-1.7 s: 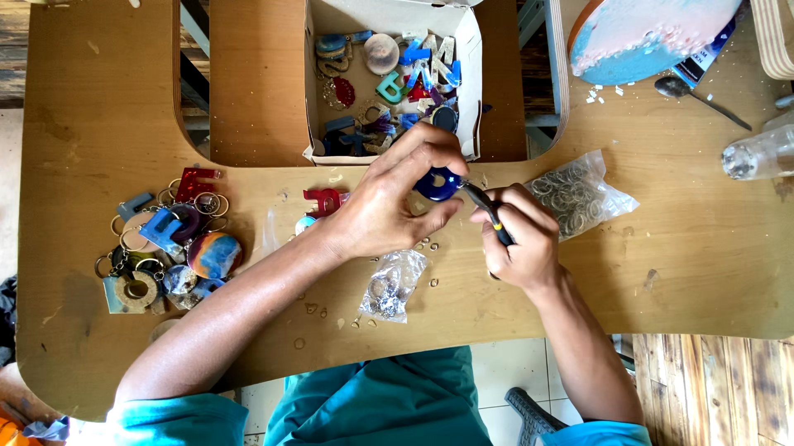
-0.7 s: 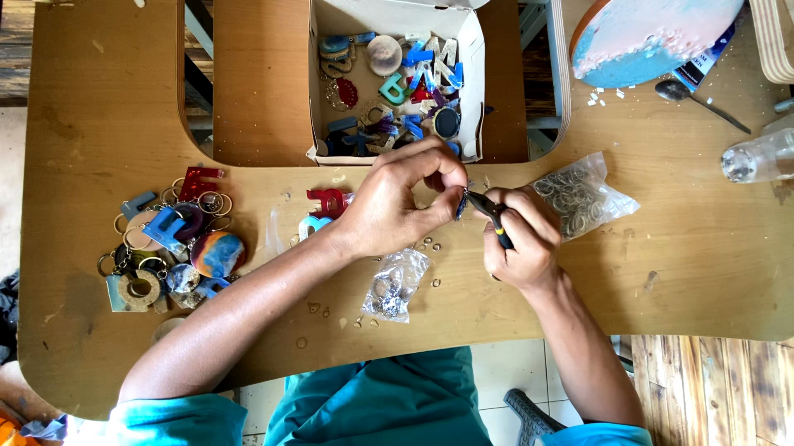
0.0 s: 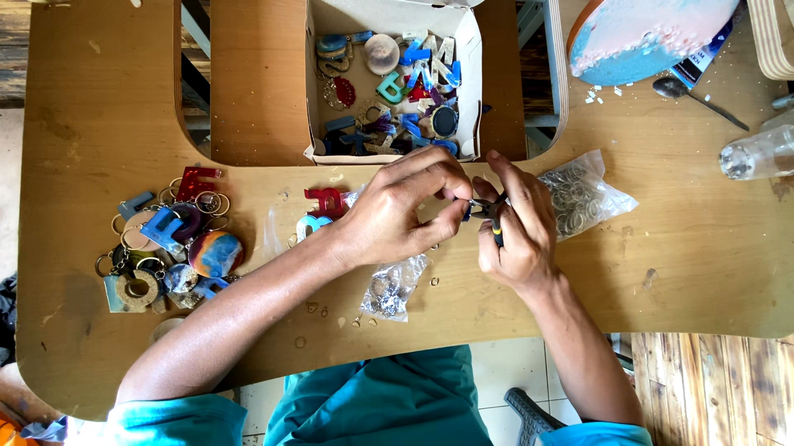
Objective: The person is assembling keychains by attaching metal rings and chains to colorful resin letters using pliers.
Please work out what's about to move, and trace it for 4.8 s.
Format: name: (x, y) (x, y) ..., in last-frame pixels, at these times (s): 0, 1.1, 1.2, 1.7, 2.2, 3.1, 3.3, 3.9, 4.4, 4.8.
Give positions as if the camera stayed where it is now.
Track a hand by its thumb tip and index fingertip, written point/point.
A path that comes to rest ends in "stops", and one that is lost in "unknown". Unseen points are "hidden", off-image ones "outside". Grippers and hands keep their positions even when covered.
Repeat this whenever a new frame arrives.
black pliers with yellow bands: (493, 213) (493, 215) (495, 218) (494, 221) (495, 223) (489, 233) (489, 231) (494, 220) (495, 223) (490, 216)
dark blue resin letter keychain: (468, 211) (469, 216) (470, 218) (475, 228) (476, 231) (461, 262) (461, 261) (475, 230) (477, 226) (477, 220)
left hand: (469, 196)/(467, 199) (474, 202)/(468, 203) (476, 205)/(469, 206) (478, 213)/(475, 214) (479, 217)/(476, 217) (471, 243)/(472, 246) (468, 238)/(471, 241) (473, 213)/(473, 210) (475, 212)/(473, 209) (474, 206)/(470, 202)
right hand: (498, 205)/(481, 189) (496, 211)/(486, 217) (500, 213)/(489, 221) (487, 215)/(476, 210) (486, 211)/(483, 211) (482, 211)/(476, 184) (474, 211)/(476, 191) (471, 208)/(474, 212) (492, 218)/(484, 224) (486, 208)/(479, 207)

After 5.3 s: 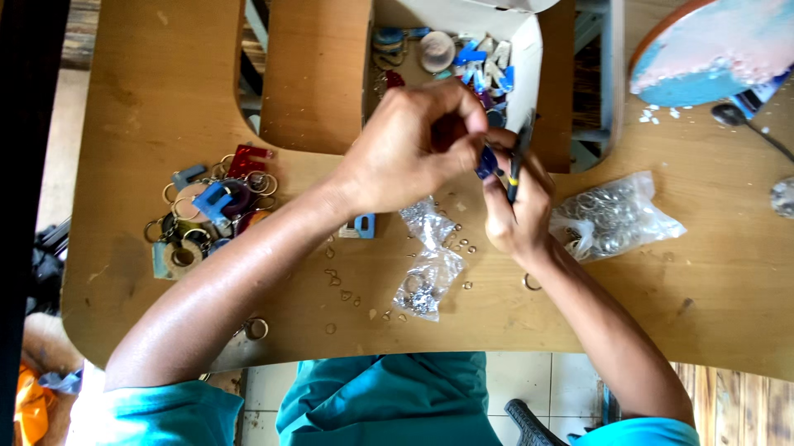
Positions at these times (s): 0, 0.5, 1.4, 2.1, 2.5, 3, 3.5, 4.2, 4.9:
black pliers with yellow bands: (519, 155) (476, 152) (492, 150) (559, 130) (557, 129) (566, 128) (741, 112) (720, 105) (573, 142)
dark blue resin letter keychain: (488, 162) (286, 207) (212, 228) stops
round beige resin disc: (435, 51) (435, 51) (435, 51) (435, 51) (447, 45) (464, 35) hidden hidden hidden
left hand: (469, 143)/(476, 142) (252, 208)/(264, 199) (176, 224)/(177, 215) (424, 82)/(448, 59) (443, 66)/(453, 45) (473, 43)/(463, 24) (546, 231)/(569, 235) (546, 242)/(549, 243) (521, 194)/(539, 177)
right hand: (492, 175)/(482, 144) (456, 174)/(443, 162) (466, 167)/(452, 161) (522, 152)/(510, 148) (520, 153)/(508, 148) (524, 155)/(513, 148) (669, 135)/(652, 127) (659, 126)/(632, 123) (533, 188)/(523, 174)

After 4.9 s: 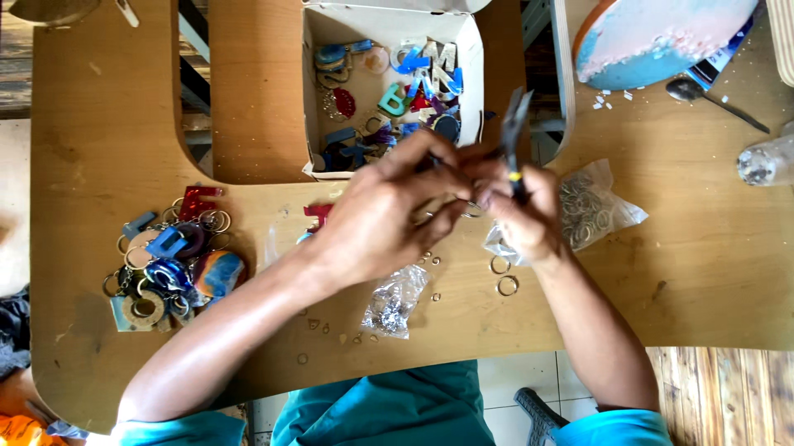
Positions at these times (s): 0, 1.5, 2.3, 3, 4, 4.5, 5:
black pliers with yellow bands: (512, 149) (429, 220) (424, 210) (389, 251) (439, 216) stops
round beige resin disc: hidden (356, 227) (336, 236) (307, 263) (315, 261) (335, 260) hidden
metal key ring with chain: (470, 208) (403, 232) (390, 236) hidden (396, 252) (408, 257) (408, 255)
left hand: (458, 212)/(472, 194) (393, 223)/(393, 220) (381, 233)/(378, 229) (353, 252)/(356, 244) (374, 251)/(374, 251) (387, 251)/(390, 248) (405, 259)/(406, 223)
right hand: (478, 199)/(469, 185) (421, 240)/(425, 223) (420, 215)/(416, 204) (385, 255)/(370, 243) (418, 264)/(426, 261) (428, 276)/(416, 267) (416, 262)/(419, 252)

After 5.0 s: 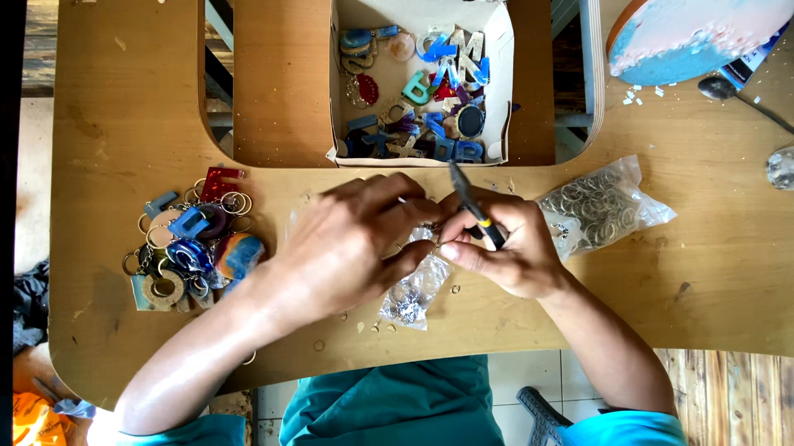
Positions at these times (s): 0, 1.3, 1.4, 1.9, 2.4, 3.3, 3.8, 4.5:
black pliers with yellow bands: (474, 204) (487, 208) (494, 207) (485, 200) (500, 194) (493, 226) (492, 209) (523, 211)
round beige resin disc: hidden hidden hidden hidden hidden (424, 226) (432, 226) (447, 213)
metal key ring with chain: (437, 244) (440, 237) (444, 236) (442, 240) (447, 233) (438, 246) (440, 247) (459, 230)
left hand: (435, 247)/(438, 211) (430, 226)/(441, 210) (436, 228)/(440, 219) (432, 231)/(441, 228) (441, 234)/(443, 225) (429, 217)/(421, 208) (426, 217)/(433, 212) (442, 234)/(449, 211)
right hand: (444, 252)/(446, 242) (447, 239)/(448, 236) (453, 237)/(454, 232) (453, 241)/(449, 231) (459, 230)/(455, 226) (452, 255)/(448, 245) (454, 247)/(453, 241) (475, 232)/(472, 223)

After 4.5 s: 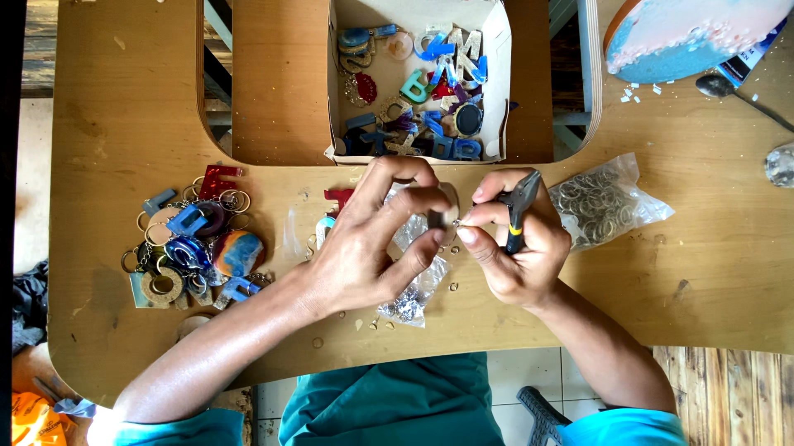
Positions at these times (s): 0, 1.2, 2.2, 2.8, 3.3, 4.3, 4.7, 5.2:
black pliers with yellow bands: (520, 207) (461, 238) (452, 241) (451, 243) (455, 242) (458, 245) (459, 247) (466, 255)
round beige resin disc: (443, 208) (399, 236) (393, 232) (390, 236) (391, 235) hidden hidden hidden
metal key ring with chain: (455, 225) (434, 252) (430, 261) (430, 263) (433, 260) (436, 267) (437, 268) (442, 272)
left hand: (438, 229)/(445, 206) (416, 244)/(419, 237) (411, 235)/(413, 239) (408, 237)/(414, 240) (414, 232)/(419, 235) (426, 247)/(428, 240) stops
right hand: (471, 228)/(469, 219) (456, 222)/(445, 207) (456, 211)/(449, 202) (467, 226)/(461, 231) (470, 227)/(473, 241) (457, 217)/(447, 211) (467, 229)/(459, 225) (479, 243)/(485, 254)

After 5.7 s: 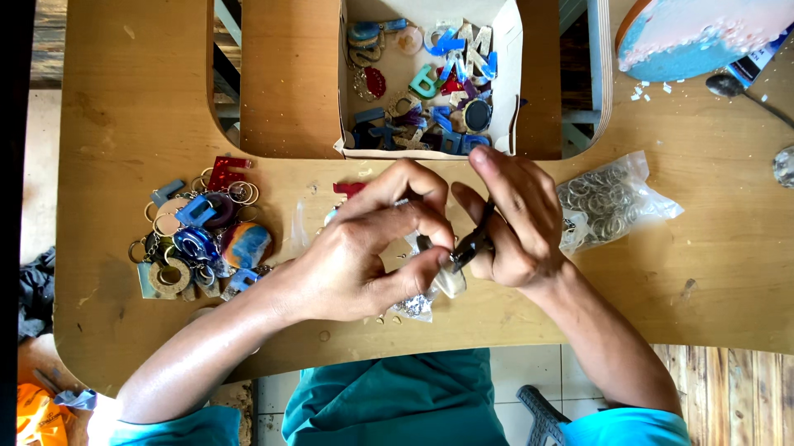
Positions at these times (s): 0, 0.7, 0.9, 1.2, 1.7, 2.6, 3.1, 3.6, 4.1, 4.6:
black pliers with yellow bands: (470, 247) (456, 238) (460, 233) (466, 227) (461, 218) (584, 145) (734, 150) (731, 148) (698, 133) (566, 153)
round beige resin disc: (442, 270) (411, 243) (387, 248) (263, 244) (179, 252) (187, 255) stops
bright blue resin letter: (448, 43) (448, 43) (448, 43) (448, 43) (448, 43) (448, 43) (451, 42) (456, 40) (462, 38) (464, 211)
left hand: (445, 251)/(450, 247) (429, 240)/(422, 237) (380, 235)/(381, 232) (253, 238)/(261, 229) (155, 237)/(166, 231) (373, 126)/(369, 98) (440, 54)/(458, 35) (431, 52)/(439, 33) (460, 53)/(458, 36) (469, 221)/(485, 222)
right hand: (465, 202)/(464, 186) (457, 206)/(453, 202) (460, 212)/(445, 199) (460, 207)/(441, 202) (459, 207)/(433, 196) (543, 160)/(529, 137) (636, 164)/(642, 133) (635, 161)/(635, 133) (623, 149)/(614, 123) (531, 151)/(523, 145)

